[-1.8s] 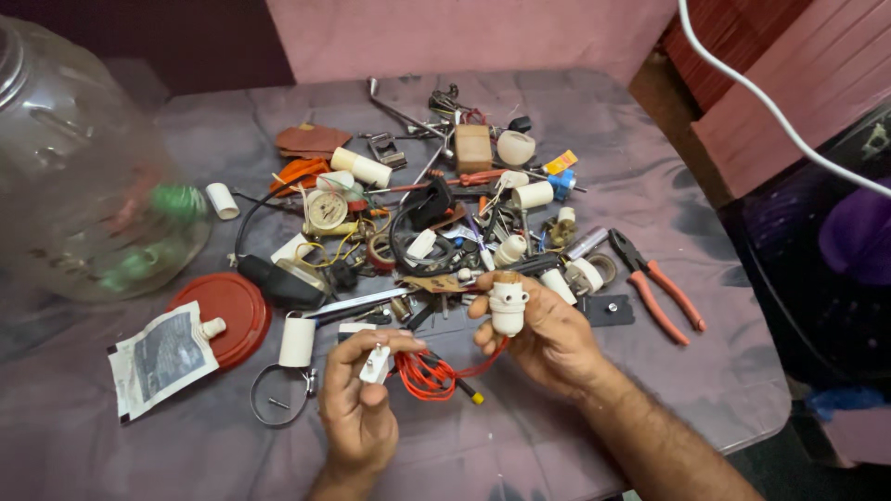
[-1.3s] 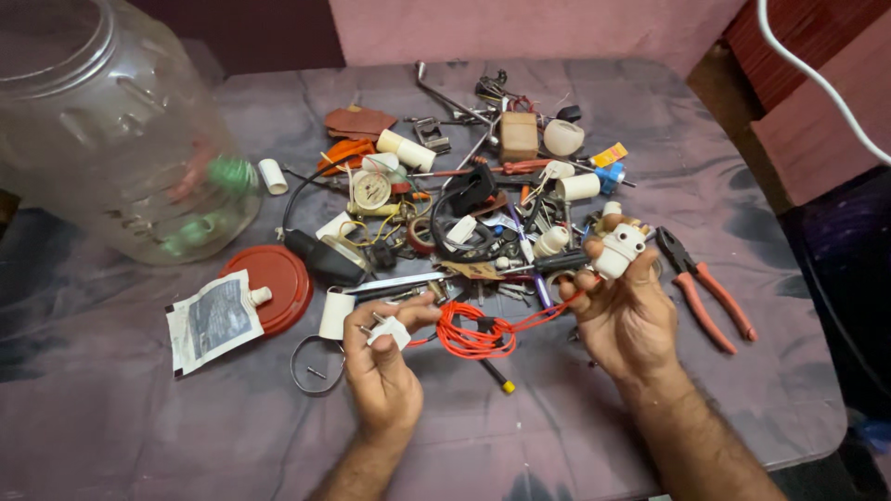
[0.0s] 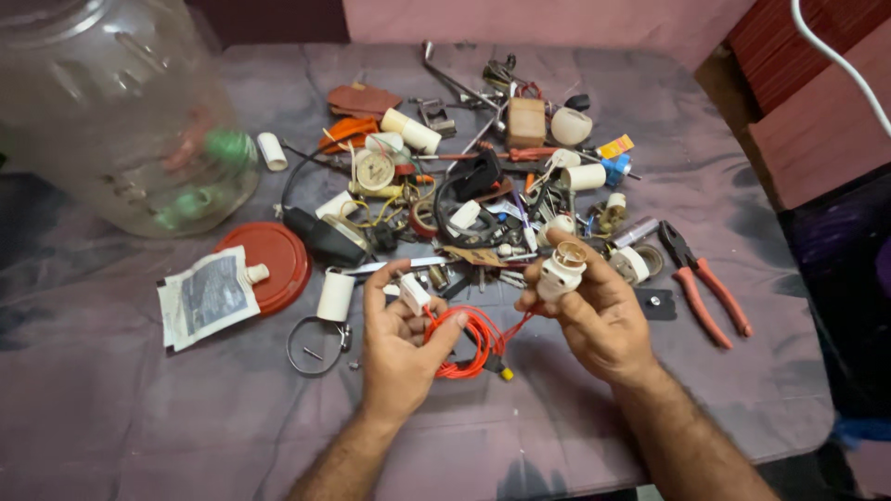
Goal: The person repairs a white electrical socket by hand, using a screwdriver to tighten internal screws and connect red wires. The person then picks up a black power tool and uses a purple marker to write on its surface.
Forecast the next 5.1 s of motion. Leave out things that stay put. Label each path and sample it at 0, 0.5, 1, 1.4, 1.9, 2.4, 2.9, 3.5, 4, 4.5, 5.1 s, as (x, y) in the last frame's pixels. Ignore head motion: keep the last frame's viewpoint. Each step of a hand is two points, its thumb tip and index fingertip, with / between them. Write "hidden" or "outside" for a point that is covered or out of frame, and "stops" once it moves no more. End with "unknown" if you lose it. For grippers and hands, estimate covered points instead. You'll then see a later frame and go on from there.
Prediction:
white bulb socket with red wire and plug: (476, 331) (477, 337) (467, 345) (478, 339) (463, 342) (461, 334) (459, 331) (450, 333) (441, 313) (431, 282) (442, 249)
left hand: (460, 319)/(412, 264) (466, 328)/(420, 262) (467, 329)/(446, 286) (494, 353)/(474, 309) (492, 342)/(468, 305) (472, 337)/(460, 299) (463, 342)/(461, 300) (458, 336)/(458, 299) (452, 309)/(447, 277) (417, 296)/(427, 267) (450, 321)/(432, 262)
right hand: (574, 294)/(558, 237) (533, 322)/(519, 268) (501, 355)/(491, 313) (519, 323)/(509, 291) (501, 347)/(500, 301) (488, 360)/(491, 335) (480, 355)/(490, 327) (478, 360)/(479, 328) (474, 359)/(498, 268) (458, 346)/(454, 300) (469, 296)/(455, 263)

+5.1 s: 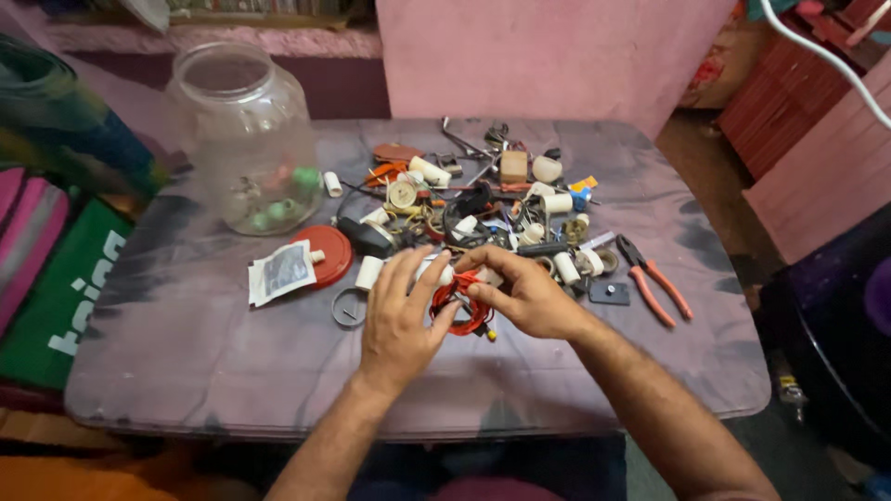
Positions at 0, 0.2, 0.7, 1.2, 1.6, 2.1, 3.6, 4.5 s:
white bulb socket with red wire and plug: (458, 295) (456, 290) (384, 228) (280, 157) (278, 170) (293, 230) stops
black indicator lamp with clear lens and cable: (365, 237) (365, 237) (365, 237) (365, 237) (365, 237) (365, 237) (316, 256) (334, 236)
left hand: (455, 303)/(444, 253) (445, 297)/(426, 244) (355, 236)/(326, 179) (259, 157)/(237, 112) (215, 126)/(195, 86) (356, 280)/(346, 248) (274, 280)/(299, 233) (299, 243)/(346, 229)
right hand: (469, 289)/(460, 269) (462, 287)/(454, 263) (374, 236)/(359, 181) (268, 131)/(239, 118) (267, 127)/(198, 87) (418, 280)/(406, 255) (624, 304)/(622, 283) (539, 336)/(541, 315)

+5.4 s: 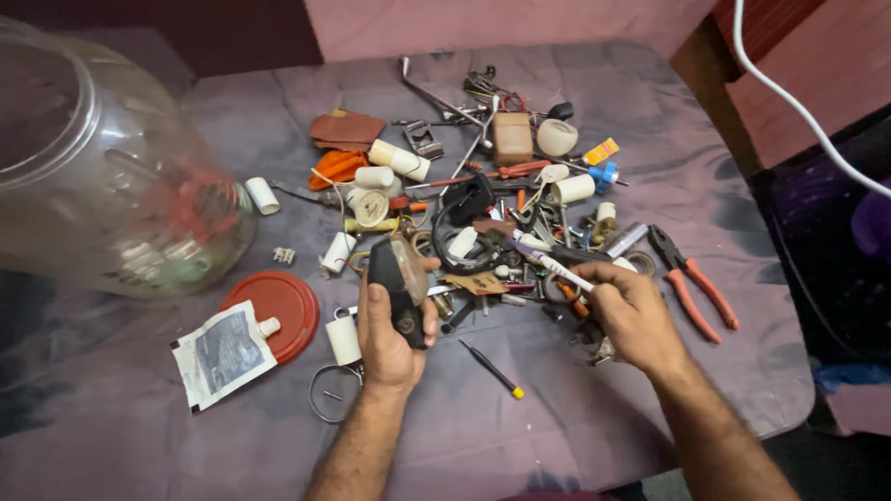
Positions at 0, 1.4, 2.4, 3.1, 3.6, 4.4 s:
purple and white toothbrush: (548, 262) (468, 288) (481, 309) (488, 321) (490, 326) (474, 319)
left hand: (365, 287)/(399, 249) (353, 277)/(422, 270) (368, 267)/(430, 260) (369, 265)/(435, 261) (357, 269)/(418, 253) (338, 270)/(402, 266)
right hand: (600, 289)/(571, 280) (498, 310)/(496, 290) (513, 314)/(505, 299) (527, 313)/(509, 303) (524, 321)/(507, 311) (509, 324)/(493, 310)

